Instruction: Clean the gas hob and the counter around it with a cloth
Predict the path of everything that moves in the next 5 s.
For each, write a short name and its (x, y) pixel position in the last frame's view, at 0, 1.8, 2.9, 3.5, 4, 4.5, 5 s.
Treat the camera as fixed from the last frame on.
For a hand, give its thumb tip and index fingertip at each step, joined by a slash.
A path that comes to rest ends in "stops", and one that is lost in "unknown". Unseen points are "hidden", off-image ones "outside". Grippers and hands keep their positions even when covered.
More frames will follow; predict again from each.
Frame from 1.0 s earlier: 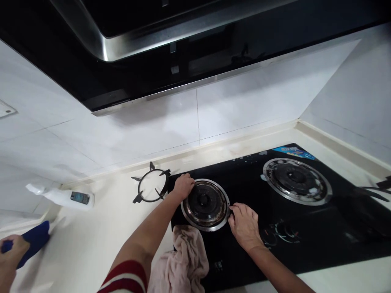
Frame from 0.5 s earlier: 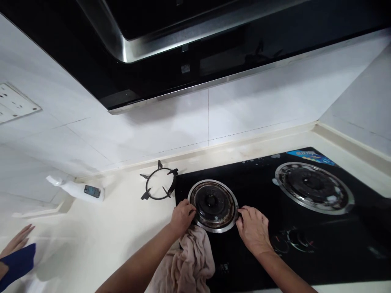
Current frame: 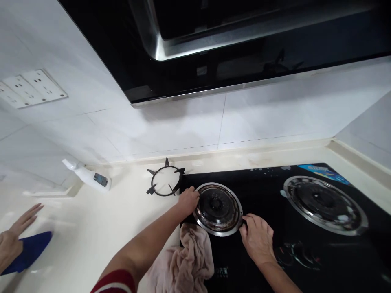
left hand: (199, 198)/(199, 199) (208, 233)/(211, 233) (197, 208)/(196, 207) (214, 238)/(212, 235) (196, 204)/(195, 205) (222, 235)/(219, 232) (214, 227)/(215, 220)

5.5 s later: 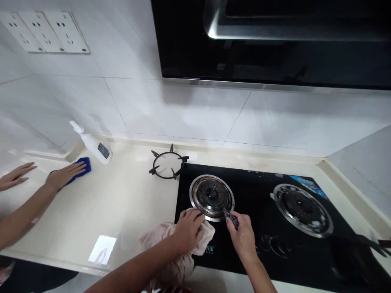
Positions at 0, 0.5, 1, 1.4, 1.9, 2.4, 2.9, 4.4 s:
pale pink cloth: (177, 248) (171, 252) (157, 249) (154, 253) (146, 254) (143, 252) (147, 250) (185, 260)
dark speckled scouring pad: (232, 219) (199, 212) (216, 219) (211, 216) (216, 218) (218, 218) (208, 215) (235, 195)
left hand: (206, 233)/(210, 221) (176, 225)/(184, 221) (169, 224)/(173, 212) (170, 224)/(172, 214) (170, 223)/(172, 214) (170, 223)/(171, 214) (170, 222)/(172, 213) (178, 227)/(178, 216)
right hand: (228, 219)/(229, 214) (201, 217)/(197, 210) (217, 220)/(216, 215) (214, 221)/(210, 215) (219, 222)/(214, 216) (221, 222)/(217, 217) (212, 218)/(209, 216) (236, 196)/(232, 194)

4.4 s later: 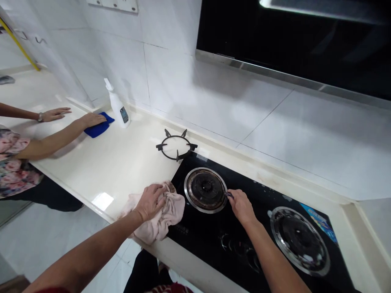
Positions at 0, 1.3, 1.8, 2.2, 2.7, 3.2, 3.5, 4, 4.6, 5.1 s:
dark speckled scouring pad: (229, 195) (225, 205) (226, 201) (229, 199) (221, 209) (233, 211) (233, 208) (223, 206) (227, 199) (223, 203)
right hand: (229, 196)/(226, 192) (227, 205)/(225, 205) (227, 204)/(225, 205) (228, 203)/(226, 205) (224, 206)/(222, 207) (230, 203)/(229, 202) (229, 205)/(230, 201) (223, 206)/(223, 208) (228, 202)/(228, 204) (225, 204)/(226, 206)

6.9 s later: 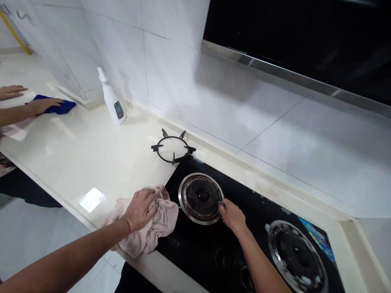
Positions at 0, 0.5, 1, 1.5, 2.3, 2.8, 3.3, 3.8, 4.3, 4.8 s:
dark speckled scouring pad: (221, 205) (208, 176) (222, 205) (218, 186) (211, 179) (220, 211) (220, 195) (213, 215) (225, 201) (203, 217)
right hand: (222, 205)/(221, 207) (208, 177)/(209, 178) (222, 202)/(223, 206) (217, 186)/(218, 188) (211, 179)/(212, 179) (219, 209)/(220, 212) (221, 201)/(217, 193) (211, 222)/(209, 215) (227, 208)/(219, 200) (206, 227)/(198, 216)

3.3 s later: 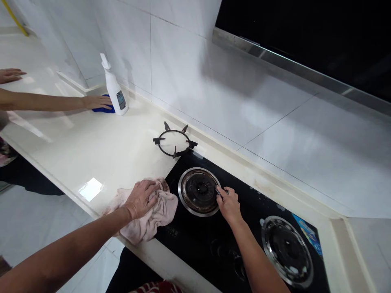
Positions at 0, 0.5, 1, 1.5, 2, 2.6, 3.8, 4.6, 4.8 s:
dark speckled scouring pad: (219, 190) (211, 208) (223, 195) (201, 210) (182, 196) (212, 207) (209, 208) (220, 195) (220, 191)
right hand: (219, 195)/(216, 187) (209, 215)/(206, 208) (225, 202)/(218, 194) (204, 219)/(197, 208) (184, 201)/(183, 194) (216, 214)/(211, 205) (212, 216)/(206, 212) (222, 197)/(217, 193) (220, 197)/(217, 193)

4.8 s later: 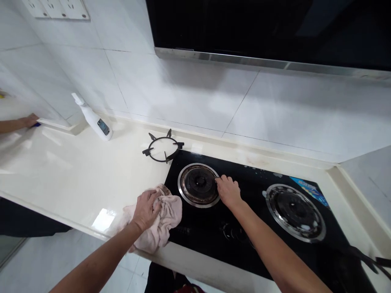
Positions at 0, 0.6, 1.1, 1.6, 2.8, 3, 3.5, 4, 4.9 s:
pale pink cloth: (155, 220) (147, 218) (145, 217) (166, 202) stops
dark speckled scouring pad: (218, 180) (210, 200) (185, 197) (188, 199) (192, 164) (203, 163) (214, 169) (210, 165) (182, 174)
left hand: (158, 202)/(161, 195) (181, 209)/(184, 204) (178, 206)/(182, 198) (192, 204)/(191, 196) (192, 164)/(193, 165) (202, 164)/(203, 165) (214, 171)/(214, 170) (210, 166)/(211, 167) (180, 174)/(183, 172)
right hand: (219, 185)/(216, 183) (213, 204)/(208, 203) (189, 203)/(187, 202) (197, 203)/(191, 193) (214, 207)/(213, 199) (212, 205)/(213, 199) (214, 206)/(215, 196) stops

